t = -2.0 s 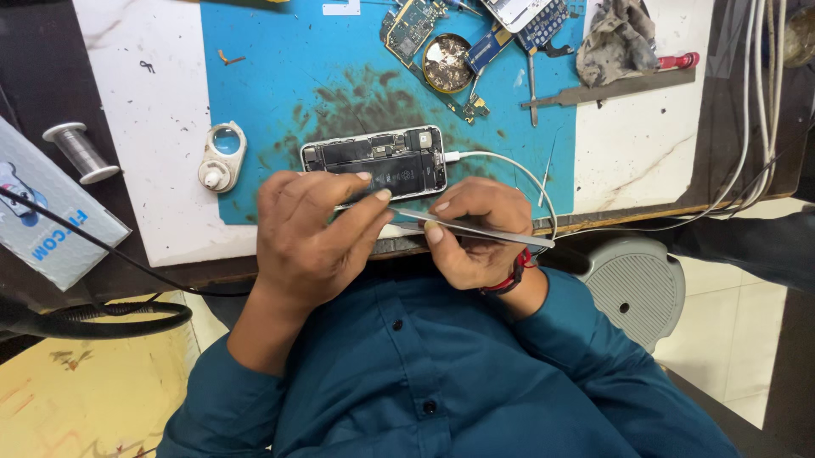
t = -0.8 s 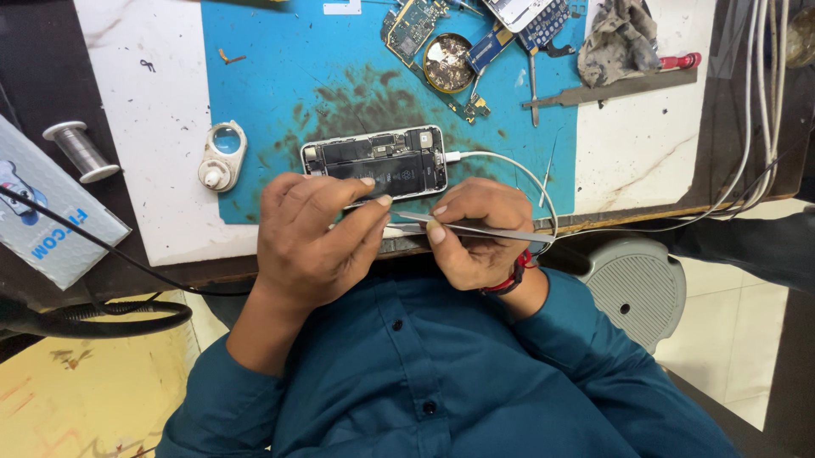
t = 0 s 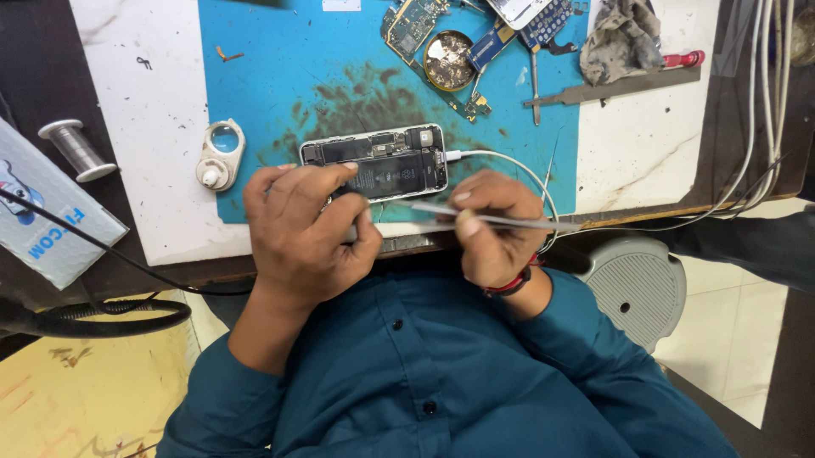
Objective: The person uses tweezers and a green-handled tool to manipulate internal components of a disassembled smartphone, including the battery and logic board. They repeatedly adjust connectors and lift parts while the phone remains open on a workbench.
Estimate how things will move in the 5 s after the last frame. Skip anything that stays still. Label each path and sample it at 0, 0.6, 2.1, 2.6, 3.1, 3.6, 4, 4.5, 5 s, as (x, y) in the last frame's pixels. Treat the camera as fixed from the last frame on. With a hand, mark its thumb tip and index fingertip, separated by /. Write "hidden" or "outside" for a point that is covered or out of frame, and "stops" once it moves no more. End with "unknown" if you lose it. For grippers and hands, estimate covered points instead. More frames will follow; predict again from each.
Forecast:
metal tweezers: (494, 220) (424, 163) (402, 155) (403, 159) (404, 147) (512, 101) (490, 163) (526, 145) (499, 141)
left hand: (364, 208)/(358, 202) (390, 201)/(366, 165) (391, 200)/(365, 166) (392, 198)/(366, 166) (392, 198)/(368, 165) (394, 202)/(370, 167) (394, 203)/(363, 149) (393, 207)/(365, 155) (390, 207)/(357, 162)
right hand: (471, 209)/(470, 200) (391, 167)/(402, 154) (388, 167)/(389, 152) (388, 170)/(400, 159) (389, 164)/(403, 149) (513, 75)/(468, 106) (448, 164)/(450, 136) (508, 129)/(497, 135) (451, 140)/(451, 144)

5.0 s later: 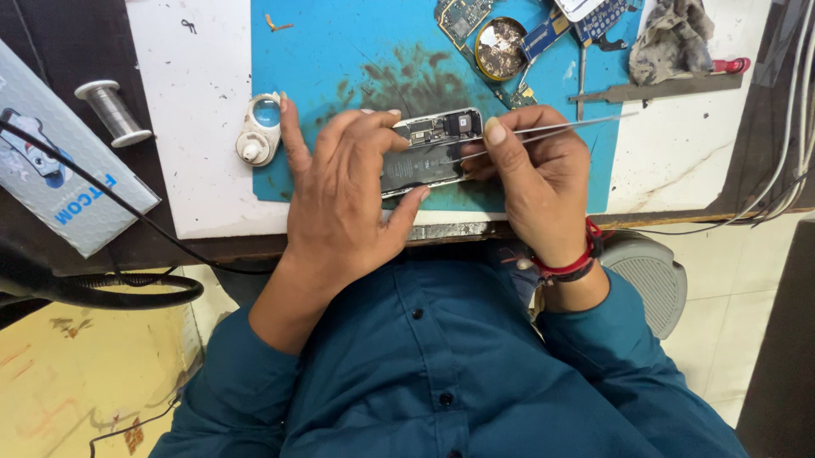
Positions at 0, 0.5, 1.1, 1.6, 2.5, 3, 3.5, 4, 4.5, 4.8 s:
opened white smartphone: (415, 153) (415, 151) (414, 154) (415, 155) (406, 155) (412, 159) (414, 161) (411, 154) (413, 133) (409, 136)
metal tweezers: (545, 131) (517, 132) (444, 129) (553, 173) (540, 164) (534, 161) (533, 167) (503, 187) (496, 206) (536, 227)
white charging cable: hidden hidden hidden (509, 156) (515, 158) (507, 163) (504, 165) (471, 213) stops
left hand: (424, 191)/(397, 142) (423, 191)/(400, 150) (425, 186)/(402, 145) (415, 196)/(388, 168) (402, 198)/(371, 180) (407, 200)/(375, 180) (411, 201)/(379, 183) (402, 192)/(390, 160) (384, 169)/(368, 149) (445, 252)/(443, 223)
right hand: (496, 127)/(492, 131) (475, 133)/(475, 140) (437, 145)/(449, 131) (519, 171)/(525, 138) (529, 166)/(528, 153) (512, 167)/(520, 158) (504, 169)/(514, 161) (458, 209)/(476, 130) (456, 205)/(478, 166) (527, 233)/(481, 208)

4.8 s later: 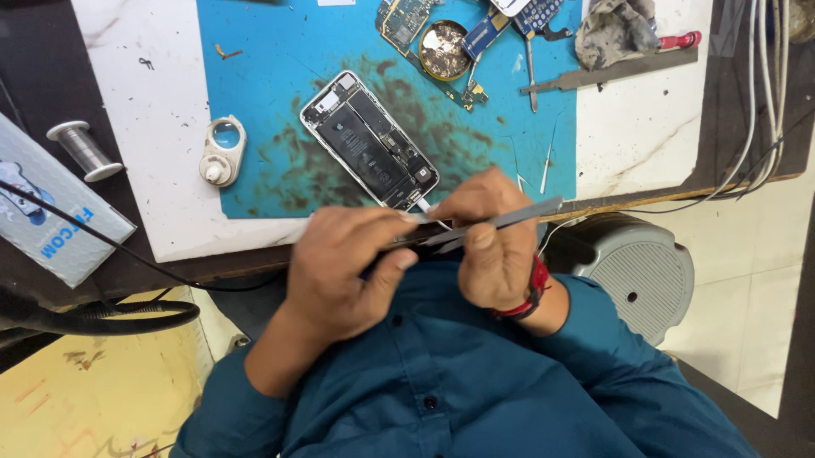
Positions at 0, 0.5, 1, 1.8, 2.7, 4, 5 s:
metal tweezers: (490, 224) (478, 217) (458, 218) (479, 190) (471, 195) (474, 177) (493, 164)
left hand: (413, 256)/(406, 227) (389, 243)/(384, 231) (394, 238)/(379, 236) (422, 227)/(378, 160) stops
right hand: (477, 230)/(440, 210) (448, 221)/(433, 217) (435, 231)/(443, 207) (433, 172)/(436, 153) (420, 173)/(426, 156) (424, 175)/(423, 156) (453, 153)/(456, 124)

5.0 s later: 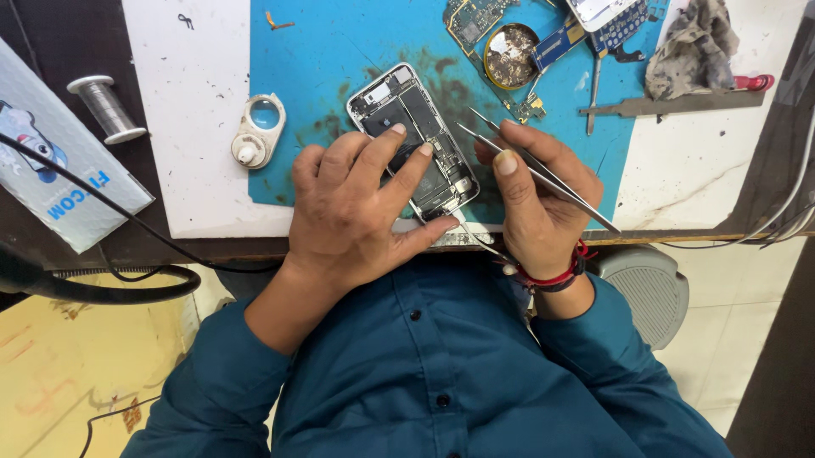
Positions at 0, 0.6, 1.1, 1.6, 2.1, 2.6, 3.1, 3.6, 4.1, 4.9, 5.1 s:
opened white smartphone: (413, 141) (413, 141) (413, 141) (417, 164) (394, 168) (423, 159) (427, 155) (429, 157) stops
metal tweezers: (541, 173) (516, 179) (521, 205) (532, 189) (502, 153) (522, 143) (525, 148) (525, 150) stops
left hand: (450, 222)/(422, 149) (454, 219)/(425, 154) (456, 218)/(426, 153) (400, 198)/(434, 108) (407, 208)/(388, 137) (403, 168)/(394, 151) (410, 159)/(397, 156) (413, 162)/(398, 159) (415, 170)/(398, 171) stops
right hand: (501, 156)/(507, 125) (472, 165)/(481, 134) (472, 179)/(479, 164) (481, 183)/(511, 143) (449, 173)/(476, 124) (456, 167)/(501, 119) (444, 160)/(510, 113) (444, 160)/(512, 113) (447, 165)/(517, 117) stops

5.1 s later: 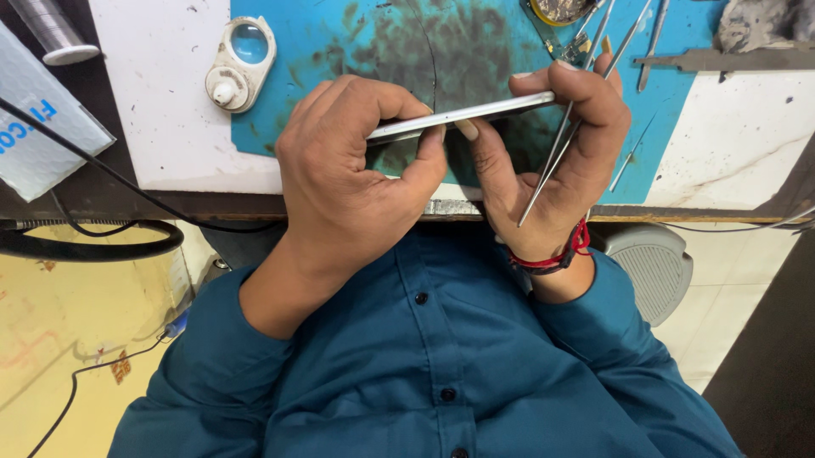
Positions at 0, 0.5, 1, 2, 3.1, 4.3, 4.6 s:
metal tweezers: (565, 117) (564, 118) (564, 120) (559, 121) (565, 238) (515, 181) (515, 179)
left hand: (434, 128)/(408, 129) (437, 126)/(408, 125) (435, 126)/(406, 125) (438, 120)/(405, 119) (447, 203)/(453, 157) (443, 158)/(433, 103) (444, 158)/(433, 103)
right hand: (471, 127)/(563, 72) (471, 128)/(563, 74) (469, 127)/(563, 76) (467, 123)/(554, 80) (555, 230)/(473, 182) (477, 148)/(484, 129) (475, 146)/(482, 127)

